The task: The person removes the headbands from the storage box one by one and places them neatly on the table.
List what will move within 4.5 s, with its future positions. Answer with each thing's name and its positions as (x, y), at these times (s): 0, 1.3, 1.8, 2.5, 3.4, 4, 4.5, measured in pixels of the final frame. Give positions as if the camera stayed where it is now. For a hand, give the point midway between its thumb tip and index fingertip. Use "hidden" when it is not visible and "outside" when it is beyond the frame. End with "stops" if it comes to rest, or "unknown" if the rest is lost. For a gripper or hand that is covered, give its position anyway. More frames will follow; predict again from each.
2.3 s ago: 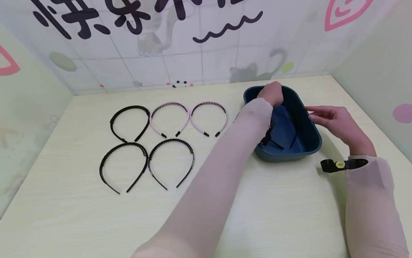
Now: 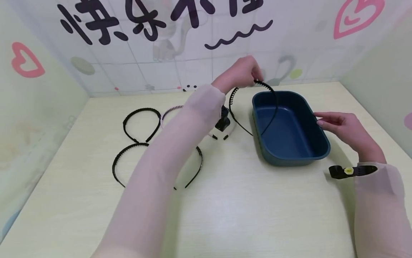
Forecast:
black toothed headband: (254, 107) (227, 134) (227, 148) (227, 159) (225, 162) (225, 162) hidden
left hand: (248, 80) (223, 110) (223, 125) (222, 136) (220, 140) (220, 140) unknown

